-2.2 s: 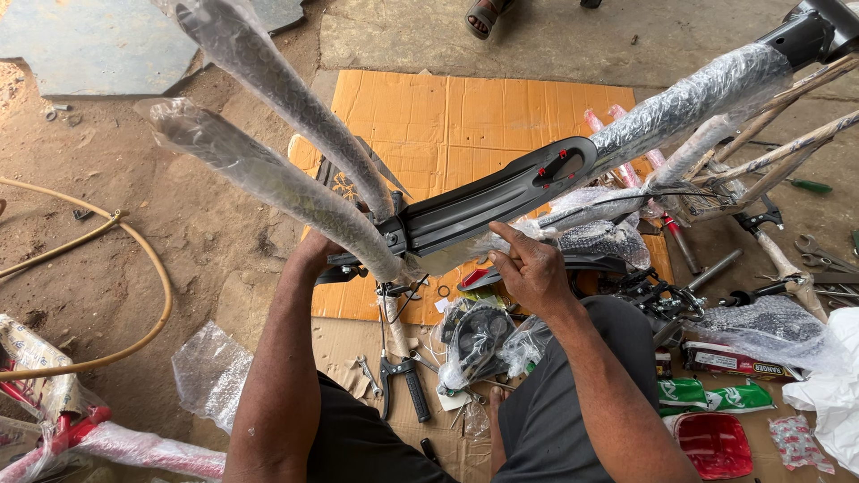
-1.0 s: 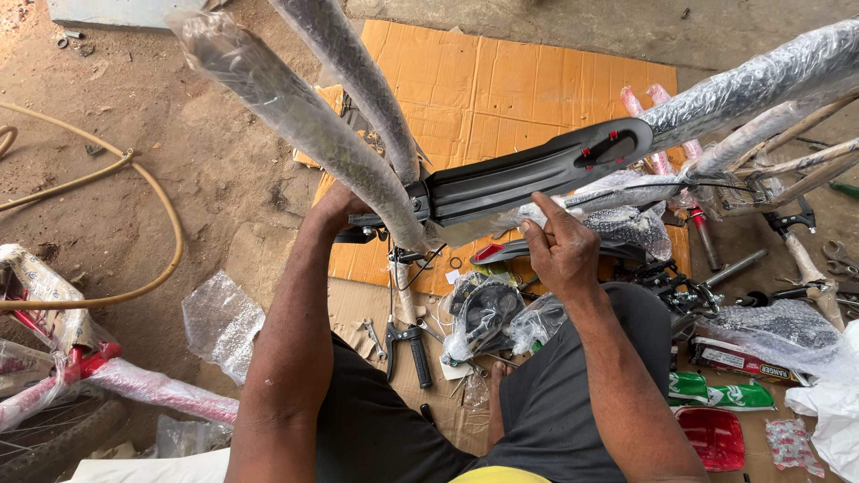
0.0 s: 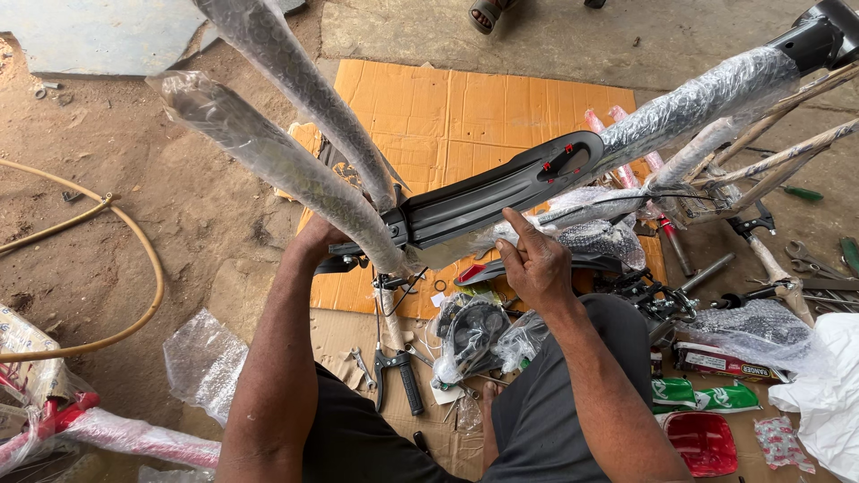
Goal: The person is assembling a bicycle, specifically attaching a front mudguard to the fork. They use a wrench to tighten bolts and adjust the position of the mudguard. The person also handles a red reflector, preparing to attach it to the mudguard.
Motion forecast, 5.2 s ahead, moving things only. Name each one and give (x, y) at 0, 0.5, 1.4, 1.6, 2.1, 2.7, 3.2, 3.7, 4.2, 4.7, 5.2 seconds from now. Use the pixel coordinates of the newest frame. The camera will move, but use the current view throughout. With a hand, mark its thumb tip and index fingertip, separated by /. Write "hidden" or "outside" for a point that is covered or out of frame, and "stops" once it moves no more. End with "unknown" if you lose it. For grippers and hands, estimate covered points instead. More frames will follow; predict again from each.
right hand: (501, 244)/(508, 212) (447, 268)/(456, 217) (415, 298)/(414, 293) (423, 291)/(420, 287) (423, 285)/(420, 284) (440, 250)/(442, 270) (471, 220)/(474, 240) (468, 226)/(476, 250) (467, 226)/(476, 249) (466, 222)/(473, 245) (469, 222)/(473, 239)

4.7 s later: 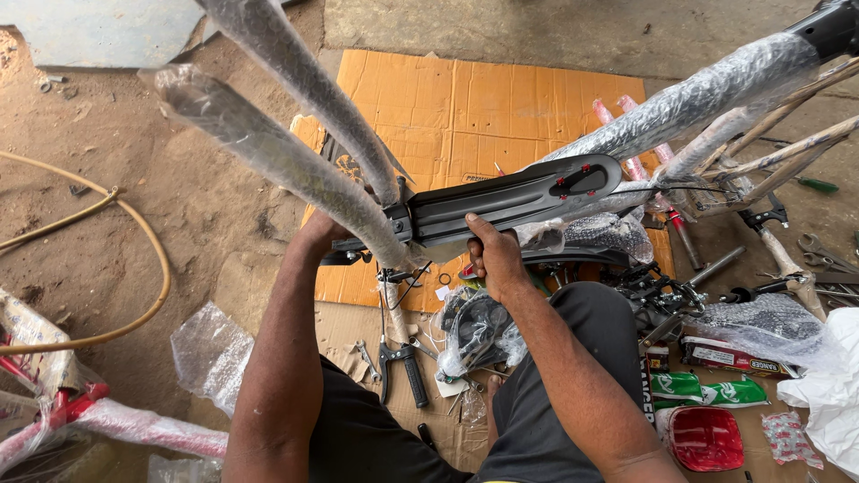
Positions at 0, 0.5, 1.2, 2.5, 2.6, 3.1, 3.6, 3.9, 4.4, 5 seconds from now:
right hand: (471, 219)/(478, 242) (474, 218)/(478, 236) (472, 218)/(482, 239) (469, 218)/(476, 239) (469, 216)/(477, 237) (469, 209)/(478, 227) (469, 211)/(478, 229) (469, 211)/(477, 229) (439, 257)/(460, 267) (428, 293)/(434, 281)

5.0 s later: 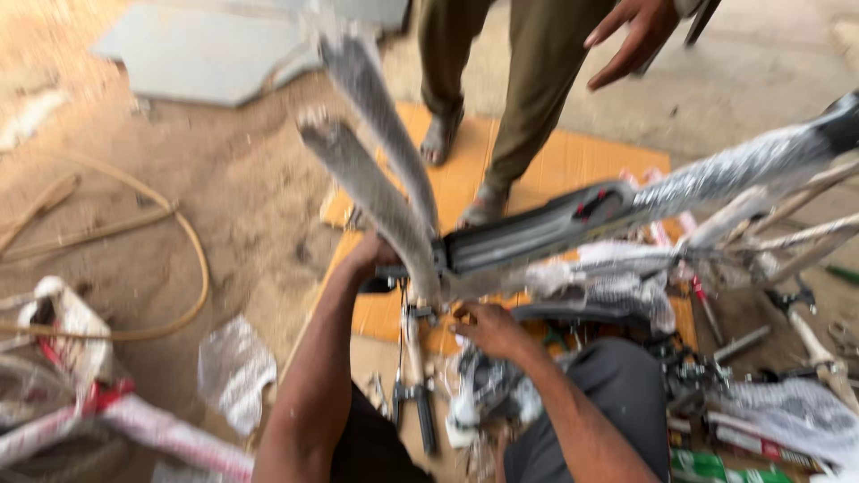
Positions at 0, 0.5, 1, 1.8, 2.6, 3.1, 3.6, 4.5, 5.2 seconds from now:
black plastic mudguard with red reflector: (499, 240) (482, 232) (478, 247) (482, 248) (476, 251) (473, 248) (446, 236) (388, 244) (237, 337)
black brake caliper with cable: (381, 282) (370, 285) (367, 300) (380, 280) (377, 275) (376, 274) (345, 266) (281, 253) (97, 343)
left hand: (415, 258)/(416, 230) (399, 256)/(398, 240) (369, 267)/(346, 243) (388, 280)/(389, 268) (376, 273)/(386, 253) (381, 272)/(391, 251) (350, 264)/(357, 244) (300, 272)/(301, 248) (110, 382)/(126, 348)
right hand: (452, 324)/(457, 315) (459, 265)/(469, 287) (444, 269)/(454, 283) (438, 268)/(445, 287) (444, 259)/(452, 268) (456, 262)/(457, 261) (434, 252)/(437, 257) (479, 233)/(487, 252) (416, 363)/(417, 360)

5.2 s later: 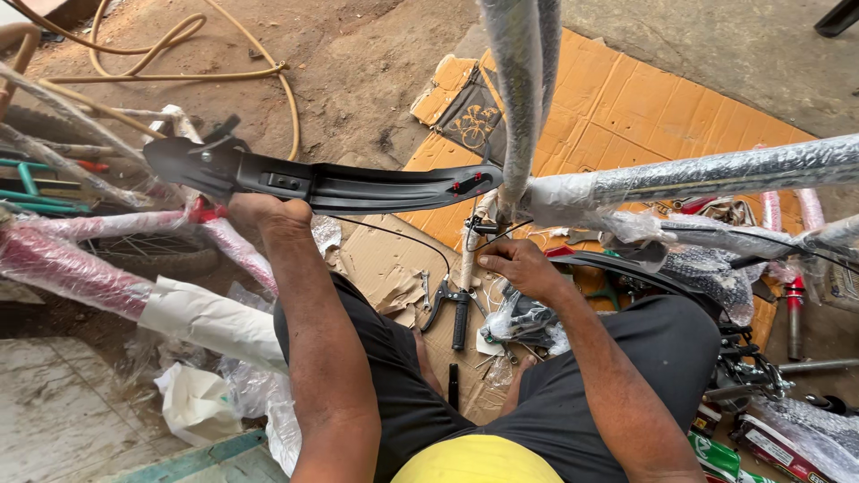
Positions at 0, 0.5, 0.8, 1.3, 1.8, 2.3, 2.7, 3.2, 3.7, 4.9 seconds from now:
black plastic mudguard with red reflector: (329, 185) (333, 200) (333, 195) (362, 205) (406, 228) (416, 233) (428, 249) (522, 273) (636, 263) (593, 308)
black brake caliper with cable: (221, 145) (234, 161) (241, 156) (289, 156) (330, 162) (385, 160) (399, 144) (371, 155) (409, 161) (428, 200)
left hand: (225, 182)/(241, 159) (236, 189)/(243, 170) (245, 188)/(256, 172) (281, 192)/(290, 174) (285, 177)/(317, 168) (334, 166)/(366, 159) (353, 167)/(373, 155) (327, 173)/(361, 184) (372, 166)/(393, 158) (426, 212)/(425, 198)
right hand: (482, 262)/(482, 262) (400, 258)/(407, 236) (365, 219)/(377, 210) (388, 231)/(394, 226) (430, 270)/(439, 267) (418, 252)/(440, 224) (408, 237)/(418, 230) (522, 266)/(522, 256) (645, 250)/(648, 265) (490, 223)/(487, 214)

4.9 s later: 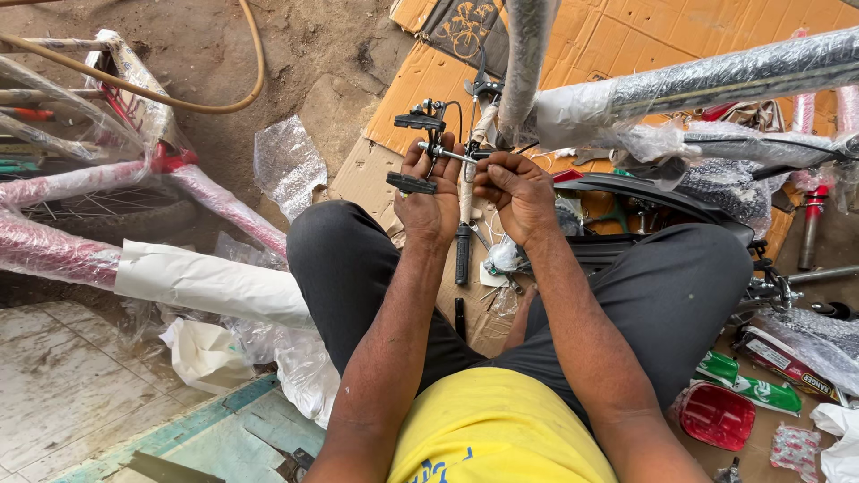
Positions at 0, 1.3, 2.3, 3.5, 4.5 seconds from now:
black brake caliper with cable: (423, 145) (458, 169) (476, 175) (479, 174) (486, 176)
small silver nut: (479, 162) (517, 166) stops
left hand: (422, 159)/(419, 142) (476, 142)/(478, 153) (490, 146)/(487, 158) (496, 148)/(493, 159) (504, 154)/(499, 162)
right hand: (496, 165)/(491, 155) (523, 169)/(515, 143) (532, 156)/(525, 140) (534, 159)/(529, 146) (533, 163)/(531, 152)

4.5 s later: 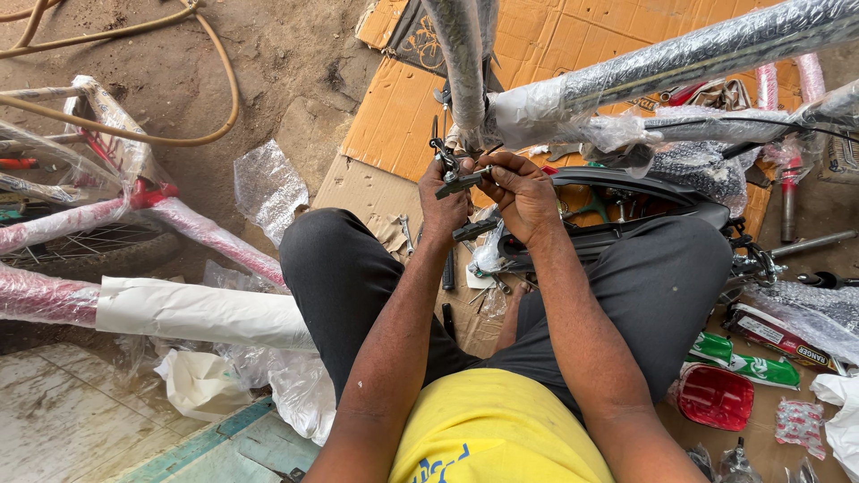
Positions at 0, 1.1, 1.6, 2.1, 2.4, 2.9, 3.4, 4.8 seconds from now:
black plastic mudguard with red reflector: (597, 237) (597, 237) (597, 237) (597, 237) (597, 237) (597, 237) (630, 214) outside
black brake caliper with cable: (455, 184) (453, 181) (461, 182) (474, 185) (479, 190) (495, 188) (518, 200) (674, 295)
small silver nut: (487, 170) (491, 169) (495, 172) (491, 182) (493, 187) hidden hidden hidden
left hand: (470, 160)/(467, 169) (470, 157)/(470, 166) (475, 160)/(474, 171) (480, 165)/(476, 174) (485, 169)/(479, 178) (475, 198)/(480, 187) (479, 203)/(470, 191) (567, 193)/(551, 175)
right hand: (499, 166)/(496, 156) (515, 168)/(511, 156) (506, 172)/(509, 165) (502, 168)/(505, 192) (500, 172)/(495, 164) (513, 207)/(514, 195) (549, 215)/(544, 215) (836, 149)/(842, 143)

